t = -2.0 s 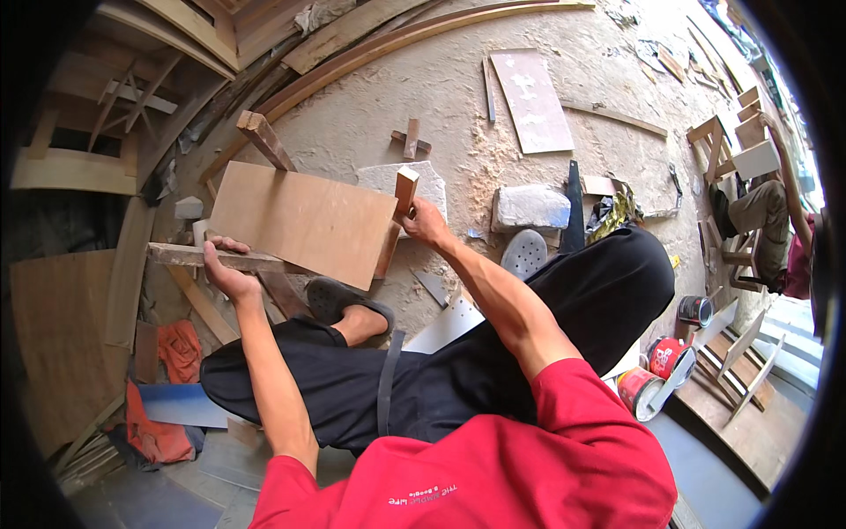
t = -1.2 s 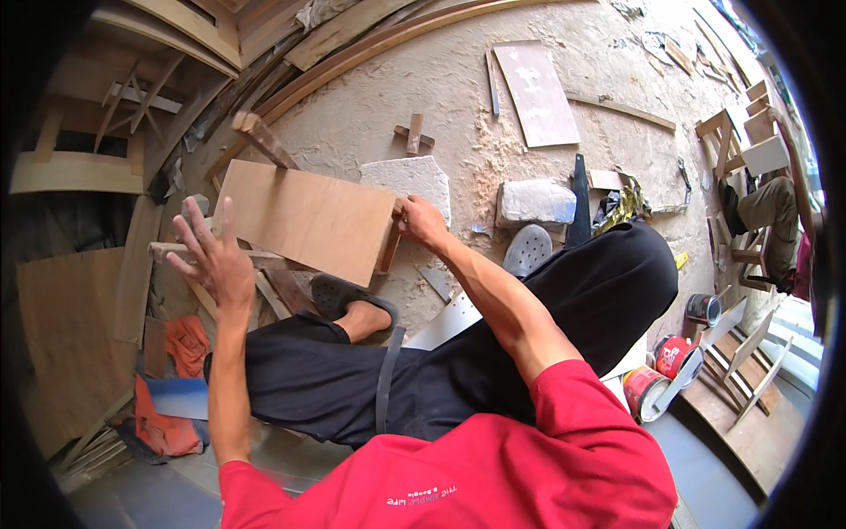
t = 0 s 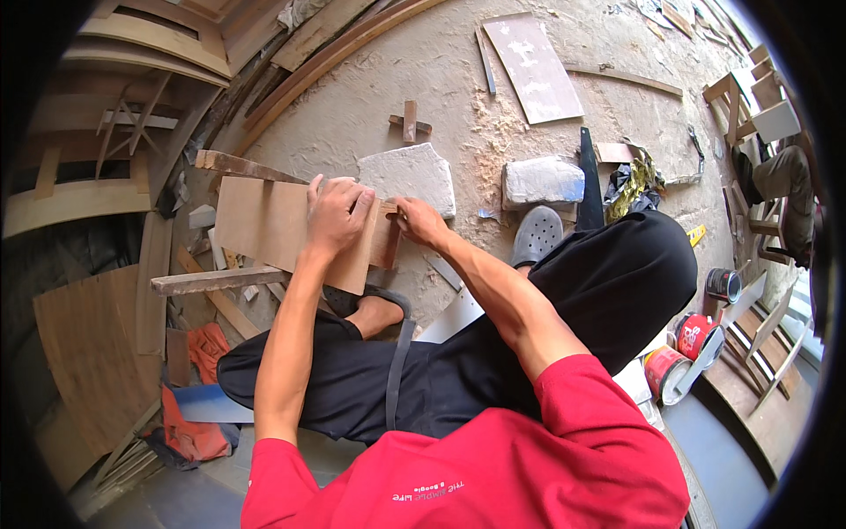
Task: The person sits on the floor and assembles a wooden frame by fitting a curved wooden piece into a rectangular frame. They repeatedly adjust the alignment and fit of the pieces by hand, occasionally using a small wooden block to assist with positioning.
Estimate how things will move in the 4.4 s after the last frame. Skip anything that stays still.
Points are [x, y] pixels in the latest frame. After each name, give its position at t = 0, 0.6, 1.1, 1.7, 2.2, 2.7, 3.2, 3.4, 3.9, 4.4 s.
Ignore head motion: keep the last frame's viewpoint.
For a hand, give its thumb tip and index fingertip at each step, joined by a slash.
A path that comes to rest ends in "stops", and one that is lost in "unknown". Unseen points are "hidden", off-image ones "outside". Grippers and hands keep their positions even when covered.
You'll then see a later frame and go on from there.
light plywood panel: [291, 231] [292, 231] [288, 231] [290, 231] [288, 232] [290, 222] [311, 205] [314, 199] [327, 205] [327, 214]
wooden frame with two dark posts: [275, 272] [275, 272] [275, 272] [275, 272] [275, 272] [275, 272] [275, 272] [284, 275] [304, 284] [301, 280]
left hand: [371, 195]/[368, 194] [373, 199]/[369, 198] [373, 200]/[369, 200] [372, 201]/[369, 200] [372, 202]/[369, 198] [371, 188]/[370, 183] [221, 268]/[217, 264] [217, 241]/[235, 243] [243, 273]/[266, 272] [209, 274]/[233, 251]
right hand: [394, 216]/[392, 205] [399, 218]/[392, 205] [399, 217]/[393, 205] [400, 221]/[396, 204] [377, 191]/[379, 188] [395, 193]/[391, 193] [403, 180]/[400, 193] [397, 165]/[395, 179] [388, 126]/[388, 140] [390, 136]/[390, 152]

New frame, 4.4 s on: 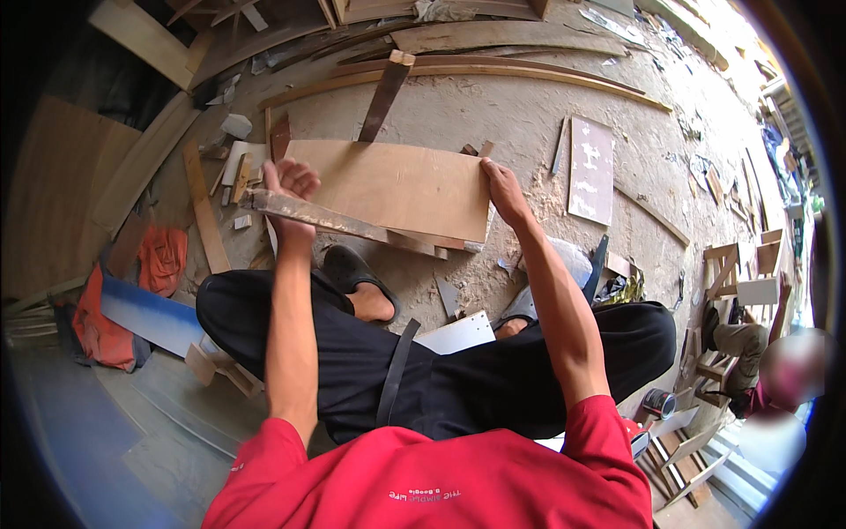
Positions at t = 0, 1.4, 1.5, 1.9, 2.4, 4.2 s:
light plywood panel: [390, 189] [391, 190] [391, 191] [392, 189] [395, 191] [408, 193]
left hand: [263, 169]/[298, 165] [435, 192]/[449, 162] stops
right hand: [486, 160]/[472, 172] [485, 177]/[474, 167] [488, 178]/[475, 167] [491, 173]/[477, 169] [490, 174]/[478, 169] [479, 170]/[471, 168]

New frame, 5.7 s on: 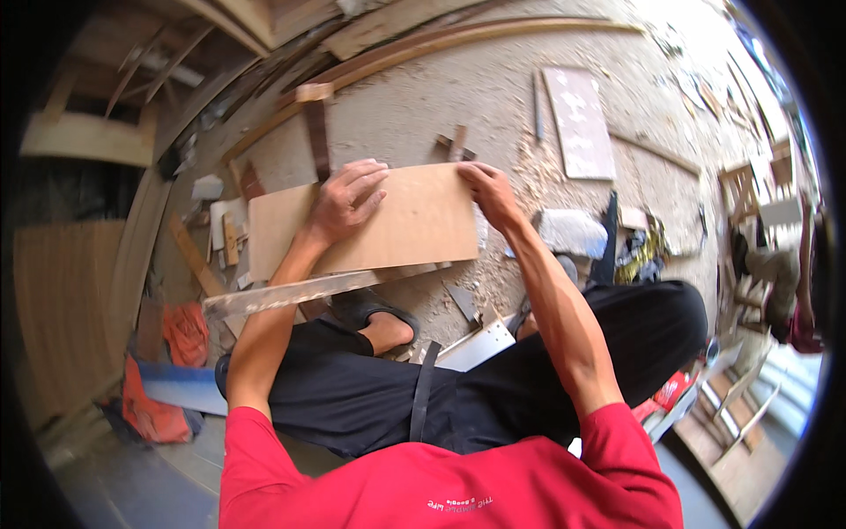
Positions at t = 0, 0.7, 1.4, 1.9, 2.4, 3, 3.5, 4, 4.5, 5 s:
light plywood panel: [368, 222] [393, 199] [426, 193] [385, 194] [390, 197] [381, 201] [382, 203] [378, 205] [374, 208] [368, 210]
short wooden block: hidden [307, 201] [326, 197] [288, 252] [314, 260] [315, 258] [301, 263] [287, 267] [292, 269] [303, 261]
left hand: [381, 199]/[383, 178] [294, 228]/[291, 228] [338, 226]/[323, 218] [308, 256]/[299, 256] [332, 270]/[319, 271] [326, 264]/[315, 265] [310, 262]/[302, 264] [295, 263]/[275, 258] [289, 271]/[286, 257] [279, 268]/[281, 258]
right hand: [465, 167]/[456, 169] [498, 158]/[484, 163] [519, 159]/[505, 166] [494, 153]/[486, 158] [490, 156]/[481, 161] stops

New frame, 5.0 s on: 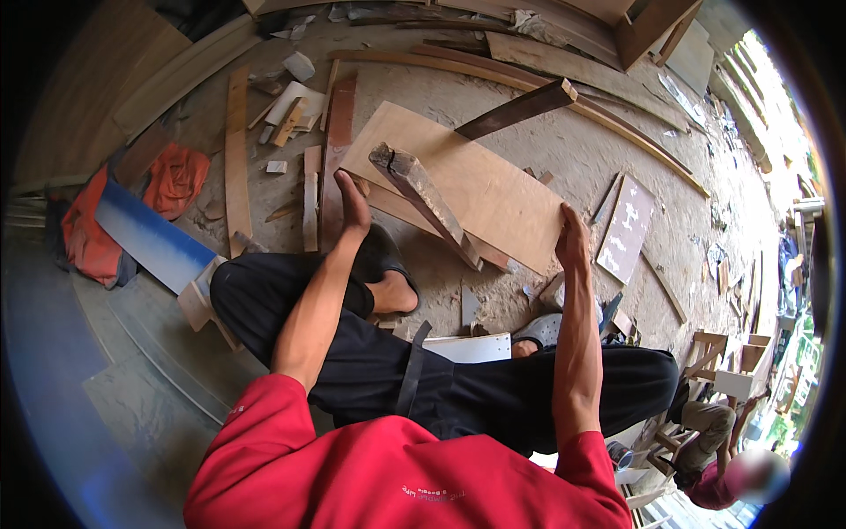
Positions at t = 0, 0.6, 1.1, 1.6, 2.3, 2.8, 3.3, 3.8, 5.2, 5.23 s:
left hand: [342, 175]/[340, 169] [333, 175]/[330, 164] [335, 168]/[337, 157] [330, 170]/[336, 159] [336, 162]/[338, 156] [337, 160]/[342, 152] [336, 160]/[340, 152] [335, 160]/[340, 153] stops

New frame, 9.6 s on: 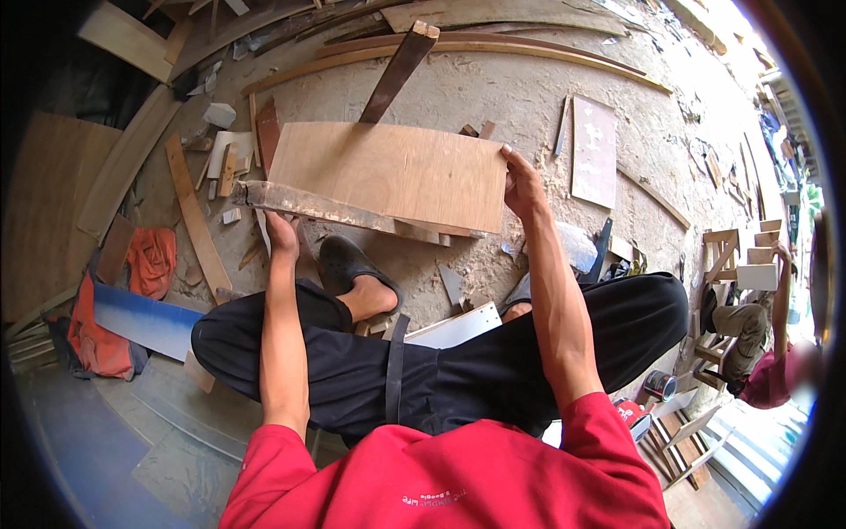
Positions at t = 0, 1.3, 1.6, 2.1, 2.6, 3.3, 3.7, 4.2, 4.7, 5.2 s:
light plywood panel: [390, 175] [397, 161] [394, 164] [398, 159] [393, 160] [396, 162] [395, 163] [386, 161] [389, 161] [395, 158]
left hand: [263, 200]/[272, 188] [251, 178]/[258, 170] [251, 180]/[259, 172] [257, 178]/[264, 172] [259, 182]/[274, 179] [255, 180]/[263, 171] [255, 179]/[264, 171] [251, 179]/[261, 171] [254, 176]/[264, 169] [258, 179]/[269, 168]
right hand: [508, 150]/[495, 150] [495, 135]/[482, 139] [491, 135]/[480, 139] [497, 137]/[484, 138] [500, 138]/[489, 137] [494, 135]/[485, 137] stops

